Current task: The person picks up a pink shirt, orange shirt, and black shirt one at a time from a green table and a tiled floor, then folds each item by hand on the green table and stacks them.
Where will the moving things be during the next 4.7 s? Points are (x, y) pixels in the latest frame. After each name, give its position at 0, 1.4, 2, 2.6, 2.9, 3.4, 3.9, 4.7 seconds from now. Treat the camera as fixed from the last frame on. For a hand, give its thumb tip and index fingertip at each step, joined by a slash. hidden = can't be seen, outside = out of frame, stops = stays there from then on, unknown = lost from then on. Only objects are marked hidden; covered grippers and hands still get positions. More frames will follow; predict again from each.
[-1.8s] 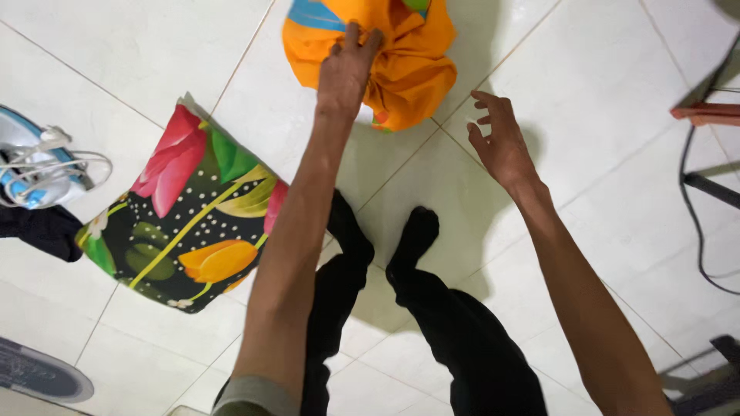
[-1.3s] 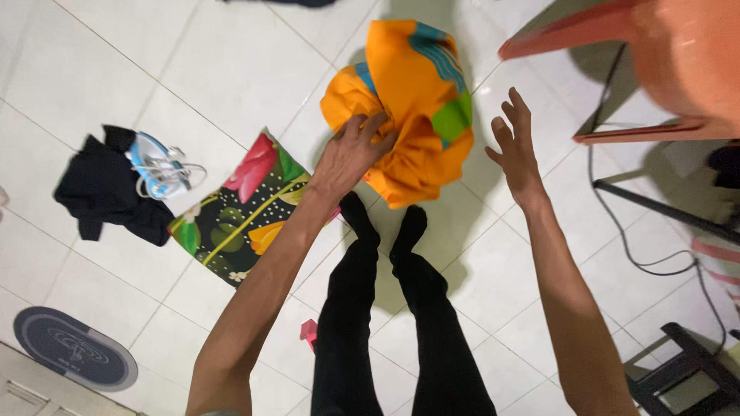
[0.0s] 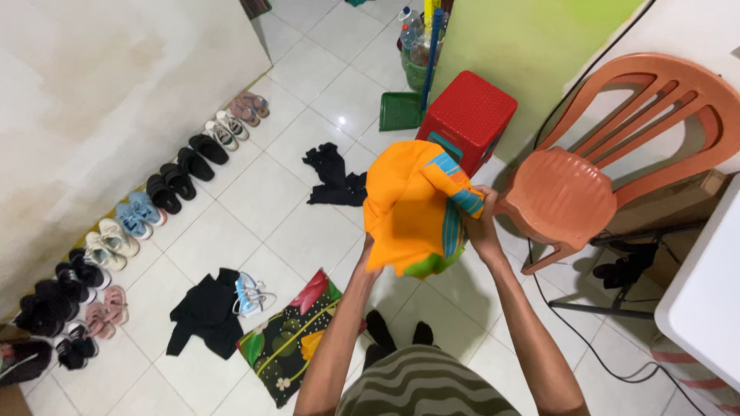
orange shirt with blue stripes: (416, 208) (373, 172) (342, 215) (274, 339) (245, 393) outside outside outside
left hand: (386, 220)/(392, 201) (366, 201)/(358, 166) (342, 236)/(340, 204) (280, 378)/(227, 382) outside outside outside outside
right hand: (457, 206)/(471, 190) (408, 165)/(415, 135) (368, 196)/(346, 178) (274, 296)/(263, 287) (237, 344)/(224, 337) outside outside outside

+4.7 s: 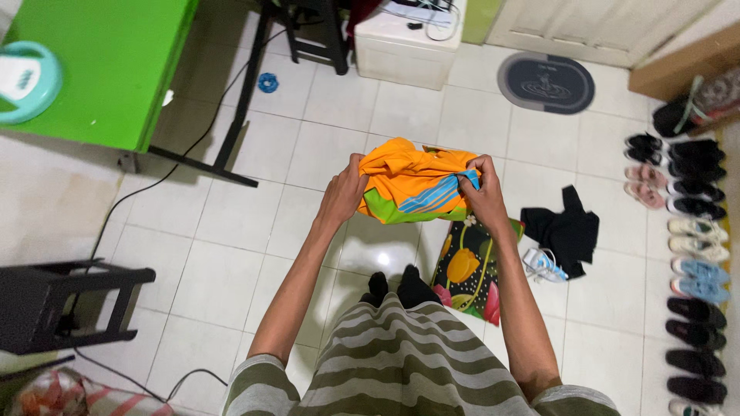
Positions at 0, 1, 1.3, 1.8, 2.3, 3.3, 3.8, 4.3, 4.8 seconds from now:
orange shirt with blue stripes: (417, 180) (398, 107) (390, 91) (348, 59) (296, 21) outside outside outside outside
left hand: (364, 171)/(362, 161) (348, 112)/(343, 105) (343, 94)/(338, 85) (303, 62)/(298, 58) (249, 23)/(248, 19) outside outside outside outside
right hand: (461, 177)/(469, 172) (441, 94)/(443, 84) (430, 78)/(431, 67) (389, 44)/(387, 32) (338, 10)/outside outside outside outside outside

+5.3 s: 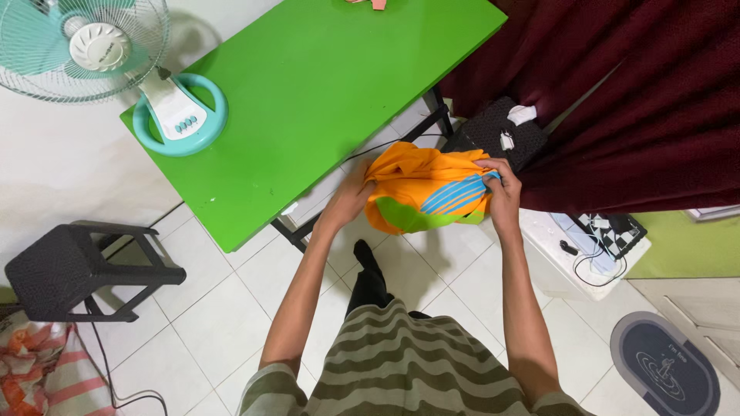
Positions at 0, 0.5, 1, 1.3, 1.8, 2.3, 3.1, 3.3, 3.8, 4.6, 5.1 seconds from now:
orange shirt with blue stripes: (428, 188) (434, 142) (428, 83) (424, 63) (426, 33) outside outside outside outside outside outside
left hand: (372, 181)/(375, 167) (382, 132)/(380, 124) (379, 73)/(377, 72) (376, 49)/(374, 46) (382, 26)/(377, 14) outside outside outside outside outside outside
right hand: (487, 180)/(477, 165) (487, 140)/(480, 125) (480, 77)/(476, 65) (475, 58)/(473, 47) (478, 22)/(477, 18) outside outside outside outside outside outside

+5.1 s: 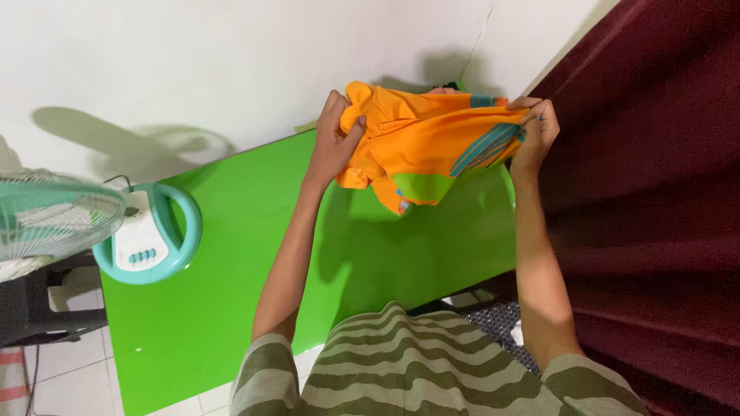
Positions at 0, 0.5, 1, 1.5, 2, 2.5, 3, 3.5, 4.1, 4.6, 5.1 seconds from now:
orange shirt with blue stripes: (425, 141) (414, 159) (416, 169) (437, 147) (421, 149) (425, 147) (420, 154) (421, 156) (425, 147) (404, 149) (404, 149)
left hand: (361, 119)/(355, 117) (395, 174)/(367, 145) (396, 180)/(384, 153) (391, 148)/(381, 134) (387, 184)/(381, 163) (402, 164)/(390, 152) (414, 157)/(385, 136) (411, 156)/(393, 135) (372, 180)/(360, 157) (297, 248)/(286, 238) (219, 365)/(209, 361)
right hand: (526, 115)/(525, 121) (462, 147)/(471, 120) (472, 186)/(478, 163) (530, 94)/(534, 85) (486, 138)/(500, 112) (493, 144)/(501, 136) (463, 120)/(483, 99) (463, 131)/(474, 116) (433, 135)/(435, 111) (353, 193)/(345, 183) (265, 276)/(256, 272)

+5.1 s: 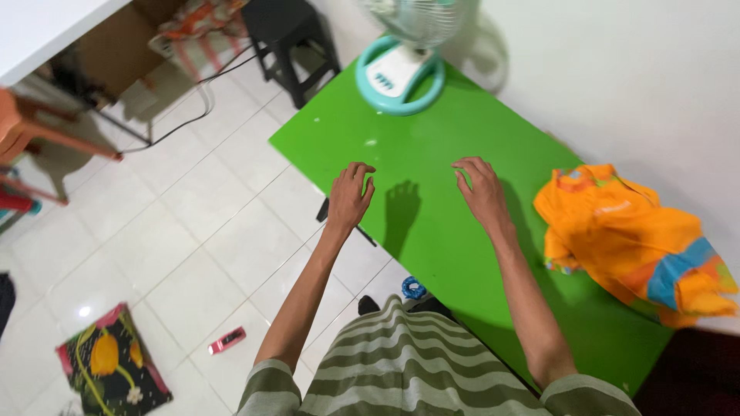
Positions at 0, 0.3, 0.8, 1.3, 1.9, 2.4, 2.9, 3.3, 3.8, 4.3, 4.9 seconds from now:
left hand: (371, 180)/(370, 171) (318, 195)/(315, 185) (257, 230)/(254, 223) (204, 267)/(204, 261) (154, 300)/(152, 296) (154, 315)/(151, 314) (114, 349)/(115, 344) (72, 376)/(73, 371) (35, 385)/(40, 379) (6, 384)/(11, 379) outside
right hand: (458, 176)/(456, 167) (406, 177)/(403, 169) (348, 188)/(344, 181) (287, 206)/(282, 199) (202, 201)/(199, 200) (167, 194)/(165, 195) (112, 225)/(112, 227) (71, 248)/(74, 250) (14, 275)/(15, 275) outside outside

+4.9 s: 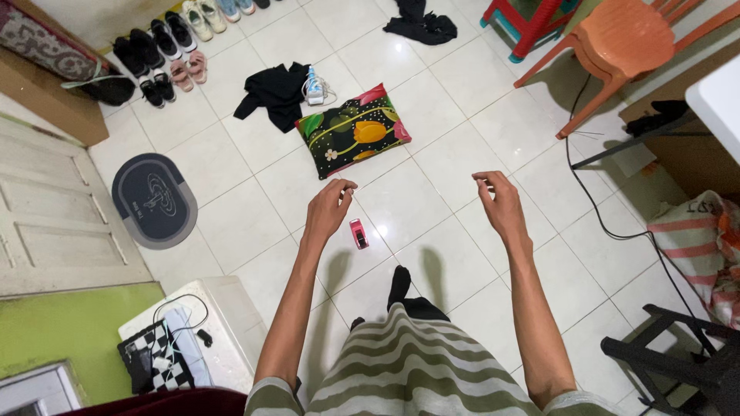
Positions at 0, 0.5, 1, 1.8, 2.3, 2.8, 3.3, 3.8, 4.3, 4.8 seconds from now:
left hand: (350, 190)/(354, 188) (353, 134)/(355, 132) (339, 85)/(342, 84) (303, 21)/(305, 18) (291, 1)/(294, 0) outside outside outside outside outside
right hand: (479, 182)/(474, 178) (485, 108)/(479, 106) (464, 54)/(459, 52) (422, 1)/outside outside outside outside outside outside outside

